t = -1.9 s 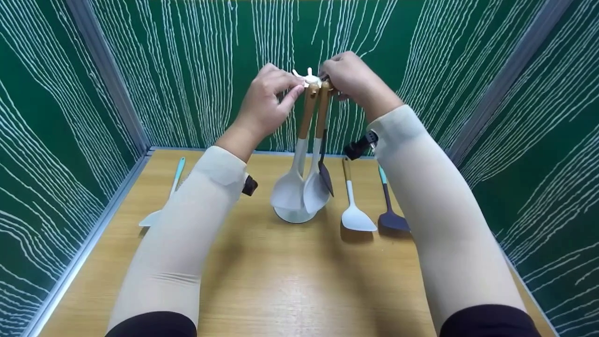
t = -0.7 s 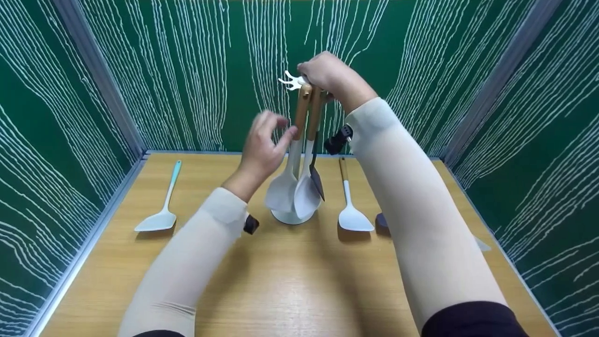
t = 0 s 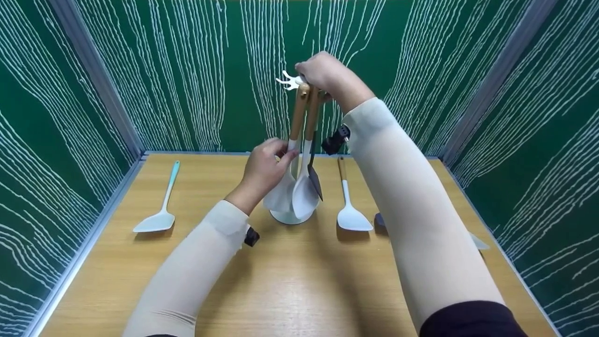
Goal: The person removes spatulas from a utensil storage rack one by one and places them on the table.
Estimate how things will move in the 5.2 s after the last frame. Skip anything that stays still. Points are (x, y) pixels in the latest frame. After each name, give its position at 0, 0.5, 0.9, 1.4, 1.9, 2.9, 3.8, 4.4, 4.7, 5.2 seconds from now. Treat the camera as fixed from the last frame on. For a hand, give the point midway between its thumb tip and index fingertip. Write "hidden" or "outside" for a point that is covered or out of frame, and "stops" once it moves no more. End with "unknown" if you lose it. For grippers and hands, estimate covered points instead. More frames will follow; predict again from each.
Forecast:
white spatula with wooden handle: (293, 152) (292, 151) (279, 149) (243, 151) (216, 166) (212, 188) (202, 192) stops
left hand: (308, 150) (308, 149) (296, 148) (260, 146) (232, 161) (223, 192) (213, 199) (208, 199) stops

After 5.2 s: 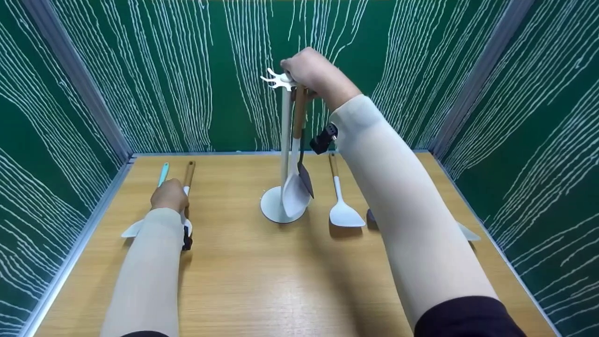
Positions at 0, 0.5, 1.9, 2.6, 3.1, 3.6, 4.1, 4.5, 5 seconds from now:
left hand: (198, 200) (212, 165) (306, 87) (302, 84) (295, 84) (293, 83) (292, 83) (289, 84) (297, 130)
right hand: (296, 68) (295, 69) (292, 65) (299, 66) (306, 68) (308, 68) (294, 59) (292, 70) (297, 69)

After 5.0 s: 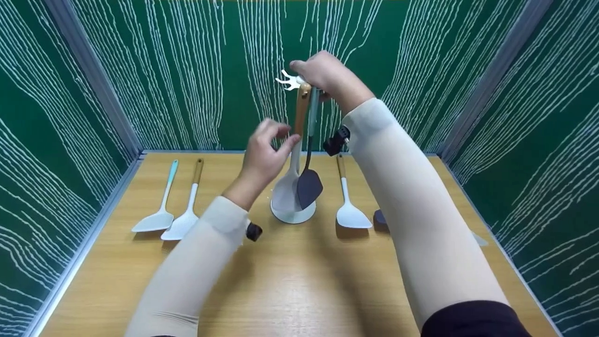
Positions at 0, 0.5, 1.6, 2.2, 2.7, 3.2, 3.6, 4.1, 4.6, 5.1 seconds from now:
white spatula with wooden handle: (296, 154) (298, 153) (299, 154) (271, 158) (238, 163) (228, 176) (226, 185) (225, 192) (224, 195) (227, 230)
left hand: (308, 131) (312, 152) (312, 153) (285, 158) (252, 157) (240, 173) (239, 184) (236, 192) (234, 194) (237, 184)

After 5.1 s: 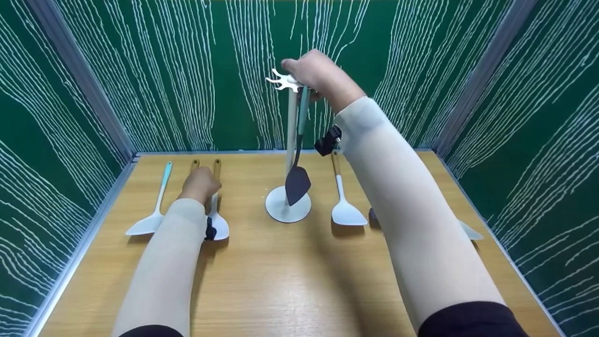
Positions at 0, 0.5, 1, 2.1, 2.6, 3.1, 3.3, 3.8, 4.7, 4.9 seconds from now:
left hand: (231, 185) (252, 129) (296, 82) (310, 87) (305, 87) (295, 87) (295, 87) (294, 87) (293, 85) (286, 92)
right hand: (298, 72) (298, 70) (298, 72) (295, 67) (303, 71) (310, 75) (314, 77) (316, 76) (297, 76) (298, 78)

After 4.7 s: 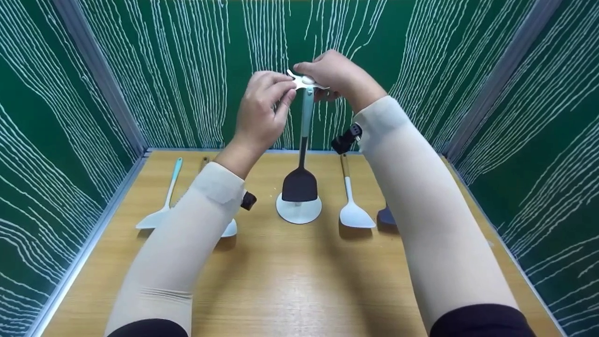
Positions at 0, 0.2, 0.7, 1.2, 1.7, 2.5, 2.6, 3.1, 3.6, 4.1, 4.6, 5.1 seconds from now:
dark spatula with teal handle: (303, 146) (303, 146) (303, 146) (305, 148) (305, 149) (306, 149) (306, 149) (305, 152) (276, 158) (261, 167) (258, 178) (254, 187)
left hand: (308, 85) (301, 93) (316, 135) (322, 149) (321, 152) (322, 155) (322, 155) (320, 157) (293, 159) (276, 163) (273, 172) (270, 185)

